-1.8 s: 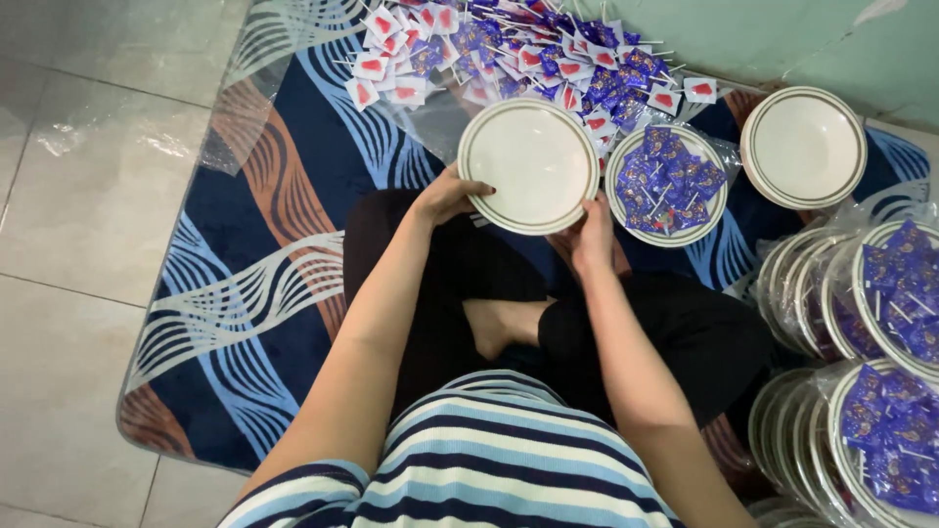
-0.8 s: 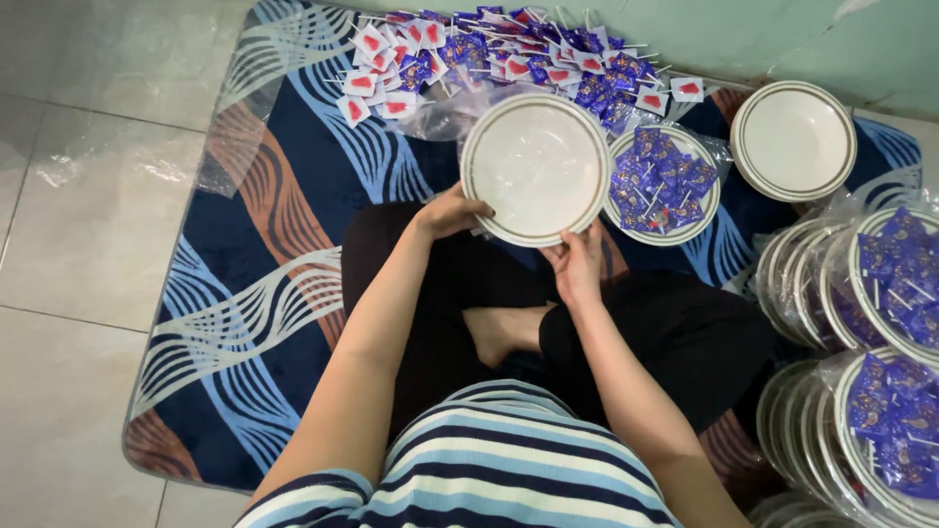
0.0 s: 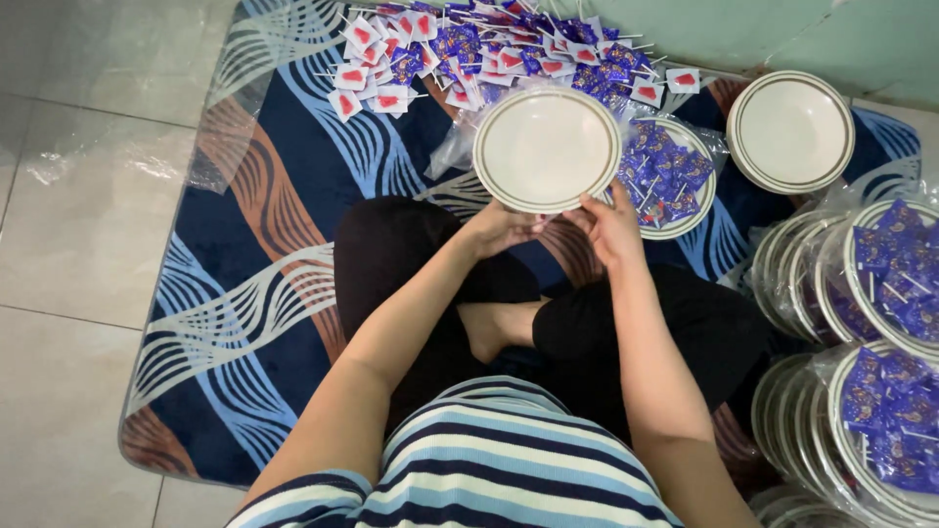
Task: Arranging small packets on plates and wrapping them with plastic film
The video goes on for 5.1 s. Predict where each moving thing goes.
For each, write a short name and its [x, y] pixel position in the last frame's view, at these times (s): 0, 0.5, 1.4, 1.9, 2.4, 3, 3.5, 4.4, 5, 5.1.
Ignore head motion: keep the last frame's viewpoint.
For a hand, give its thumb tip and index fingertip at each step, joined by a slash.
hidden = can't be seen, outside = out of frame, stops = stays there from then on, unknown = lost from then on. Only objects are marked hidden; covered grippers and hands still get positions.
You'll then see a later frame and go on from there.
cream plate with rim stripes: [547, 150] [502, 120] [594, 97] [610, 105] [608, 108] [609, 112] [609, 115] [611, 122] [593, 115] [596, 118]
clear plastic bag: [491, 144] [506, 165] [558, 165] [585, 157] [594, 156] [598, 155] [606, 152] [605, 154] stops
left hand: [543, 220]/[536, 201] [532, 242]/[531, 224] [509, 226]/[512, 204] [536, 211]/[535, 184] [529, 202]/[527, 170] [535, 141]/[539, 158] [567, 138]/[557, 148] [556, 155]/[559, 150] [561, 106]/[563, 124] [591, 175]/[574, 156]
right hand: [584, 192]/[606, 168] [537, 168]/[561, 140] [593, 153]/[627, 152] [580, 190]/[619, 173] [647, 211]/[647, 205] [632, 173]/[643, 194] [625, 182]/[650, 179] [650, 174]/[652, 182] [649, 181]/[662, 179] [657, 174]/[660, 183]

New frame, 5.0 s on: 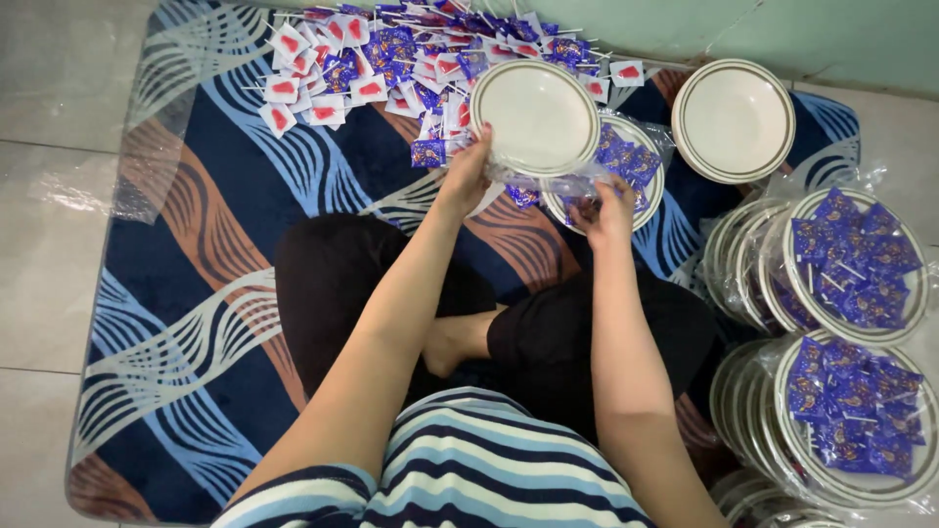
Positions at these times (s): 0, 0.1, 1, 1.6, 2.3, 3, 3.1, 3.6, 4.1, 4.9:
cream plate with rim stripes: [534, 119] [537, 122] [529, 138] [508, 146] [470, 198] [474, 185] stops
clear plastic bag: [538, 153] [542, 156] [530, 157] [508, 168] [470, 217] [473, 201] stops
purple and white lollipop packet: hidden hidden hidden hidden hidden hidden hidden hidden [527, 139] [467, 207]
purple and white lollipop packet: hidden hidden hidden hidden hidden hidden hidden hidden [390, 123] [402, 152]
left hand: [498, 112]/[506, 128] [535, 181]/[519, 161] [472, 126]/[484, 137] [453, 151]/[447, 151] [413, 204]/[411, 218] [393, 143]/[394, 136] [389, 144]/[388, 132] [417, 113]/[422, 82] [387, 146]/[390, 141] [394, 181]/[399, 149]
right hand: [597, 180]/[610, 177] [605, 173]/[609, 182] [592, 154]/[596, 166] [579, 152]/[587, 157] [530, 195]/[534, 194] [534, 135]/[530, 119] [532, 125]/[531, 103] [512, 111]/[512, 74] [525, 143]/[541, 112] [448, 256]/[459, 229]

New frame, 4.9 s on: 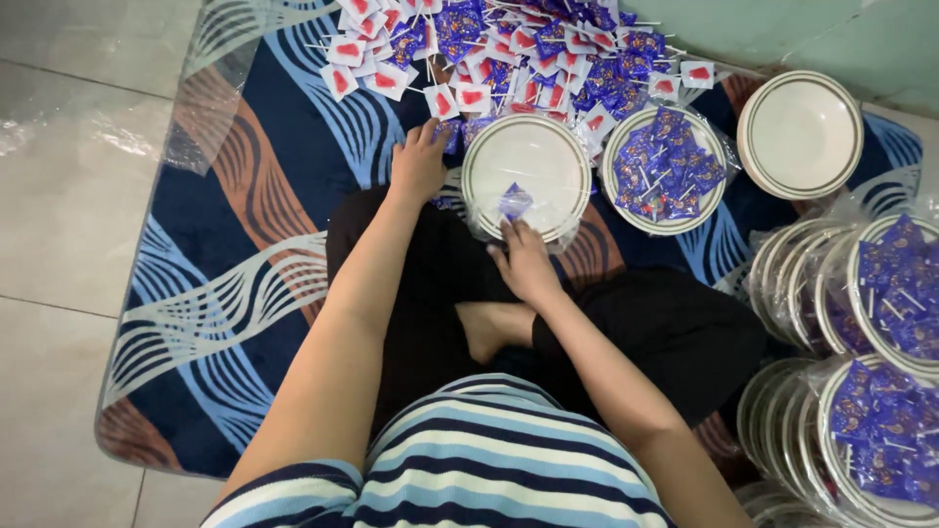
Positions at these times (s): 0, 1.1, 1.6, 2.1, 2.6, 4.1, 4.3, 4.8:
purple and white lollipop packet: [515, 201] [521, 164] stops
purple and white lollipop packet: [450, 136] [479, 157] [553, 248] [527, 202] [534, 176] stops
purple and white lollipop packet: [442, 101] [442, 101] [442, 101] [434, 121] [427, 143] [556, 236] [538, 213] [542, 204]
left hand: [439, 166]/[448, 133] [470, 151]/[464, 142] [447, 144]/[446, 127] [439, 155]/[438, 124] [430, 144]/[424, 128] [403, 129]/[394, 121] [413, 145]/[407, 120] [395, 129]/[390, 87]
right hand: [489, 248]/[502, 222] [525, 216]/[535, 195] [579, 268]/[572, 273] [521, 249]/[526, 234] [509, 236]/[526, 239] [575, 245]/[569, 233] [541, 244]/[550, 229] [509, 242]/[527, 236]

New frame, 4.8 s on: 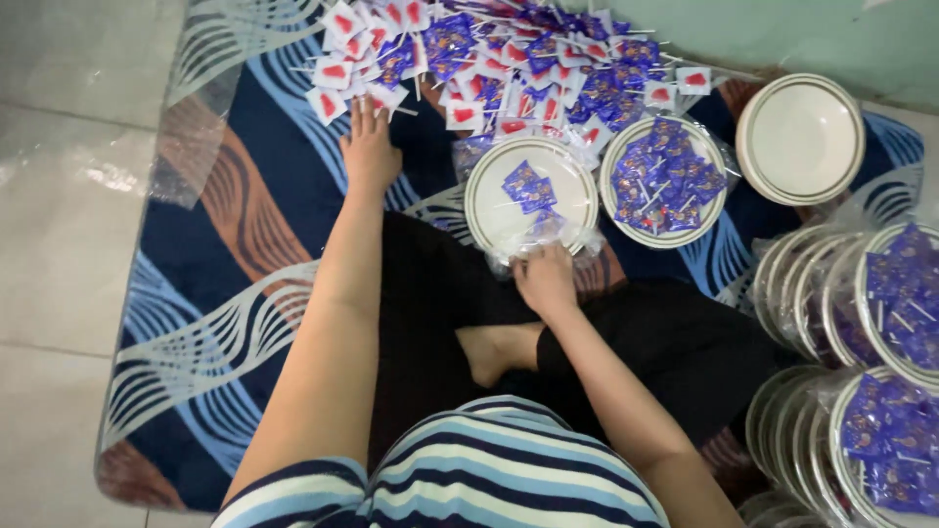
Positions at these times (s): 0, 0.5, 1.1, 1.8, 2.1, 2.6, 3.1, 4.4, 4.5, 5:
purple and white lollipop packet: [383, 97] [411, 147] [512, 228] [530, 258] [526, 238] [517, 219] [514, 201] [516, 203] [516, 203] hidden
purple and white lollipop packet: [464, 114] [464, 114] [464, 114] [464, 114] [464, 114] [451, 104] [408, 154] [541, 250] [532, 232] [527, 192]
purple and white lollipop packet: [471, 153] [471, 153] [471, 153] [471, 153] [471, 153] [471, 153] [471, 153] [471, 153] [465, 157] [438, 186]
left hand: [392, 151]/[385, 109] [405, 158]/[407, 150] [501, 223]/[504, 207] [452, 180]/[459, 135] [446, 183]/[454, 126] [463, 163]/[464, 113] [407, 155]/[407, 154] [435, 172]/[446, 153] [453, 195]/[461, 160] [440, 185]/[411, 154]
right hand: [515, 262]/[532, 254] [513, 256]/[518, 251] [529, 242]/[533, 222] [543, 261]/[551, 244] [516, 276]/[523, 255] [503, 265]/[520, 260] [486, 250]/[508, 245] [553, 264]/[556, 260] [543, 262]/[554, 238] [500, 242]/[512, 240]

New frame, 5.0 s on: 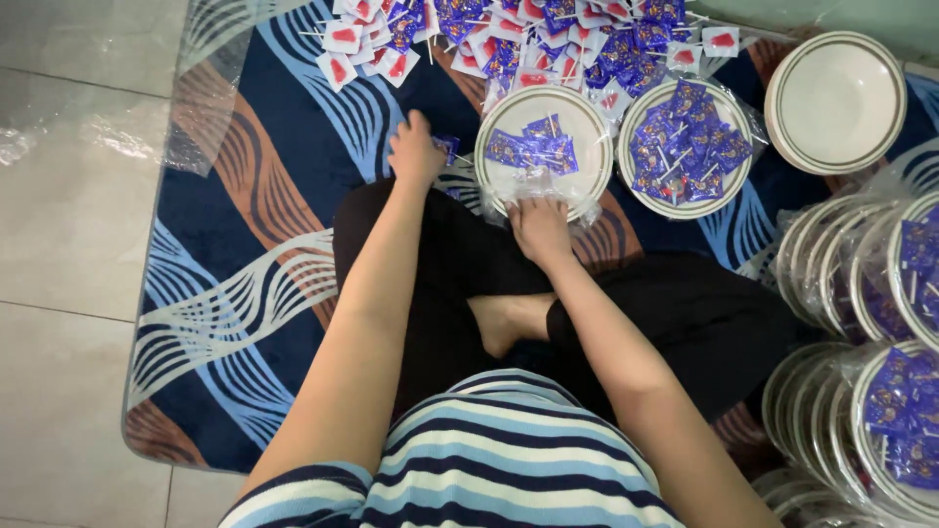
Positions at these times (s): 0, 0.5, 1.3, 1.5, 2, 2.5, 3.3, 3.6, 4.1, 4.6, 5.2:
purple and white lollipop packet: [443, 148] [439, 129] [511, 228] [544, 218] [511, 168] [507, 166] hidden hidden hidden hidden hidden
purple and white lollipop packet: [396, 66] [396, 66] [396, 66] [396, 66] [390, 62] [425, 125] [471, 186] [486, 179] [544, 205] [532, 170] hidden
purple and white lollipop packet: hidden hidden hidden hidden hidden [386, 46] [386, 46] [386, 46] [386, 46] [391, 40] [421, 93]
left hand: [446, 149]/[417, 116] [429, 125]/[419, 115] [434, 128]/[430, 121] [414, 119]/[410, 108] [421, 121]/[401, 71] [410, 130]/[411, 110] [467, 187]/[470, 170] [468, 160]/[470, 156] [424, 122]/[413, 86] [427, 93]/[404, 41] [418, 101]/[426, 95]
right hand: [506, 206]/[519, 206] [504, 220]/[514, 203] [541, 232]/[536, 231] [572, 236]/[568, 228] [535, 199]/[531, 193] [532, 206]/[533, 196] [510, 202]/[510, 192] [519, 198]/[523, 192] [558, 236]/[554, 232] [534, 199]/[535, 197] [538, 234]/[531, 232]

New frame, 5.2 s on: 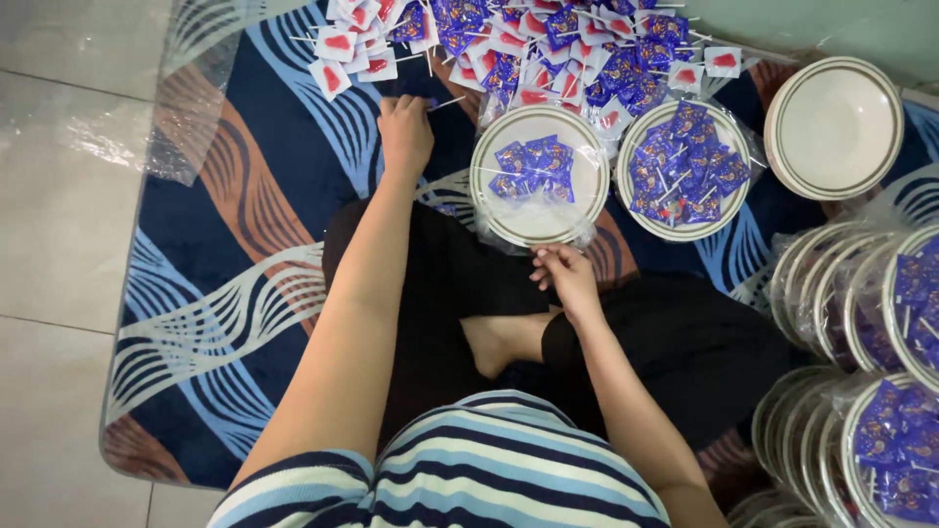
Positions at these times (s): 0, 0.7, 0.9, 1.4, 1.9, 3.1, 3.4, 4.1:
purple and white lollipop packet: [424, 104] [483, 185] [506, 174] [538, 224] [532, 179] hidden hidden hidden
purple and white lollipop packet: [330, 78] [330, 78] [330, 78] [330, 78] [327, 69] [481, 201] [479, 207] [540, 246]
left hand: [420, 111]/[429, 105] [477, 185]/[483, 181] [482, 182]/[495, 163] [401, 143]/[385, 116] [385, 129]/[346, 66] [466, 194]/[473, 172] [464, 199]/[470, 180] [447, 155]/[448, 143]
right hand: [540, 252]/[533, 249] [492, 213]/[480, 215] [495, 212]/[493, 209] [545, 252]/[541, 250] [530, 212]/[522, 230] [516, 217]/[521, 197] [516, 226]/[520, 212] [561, 275]/[560, 271]

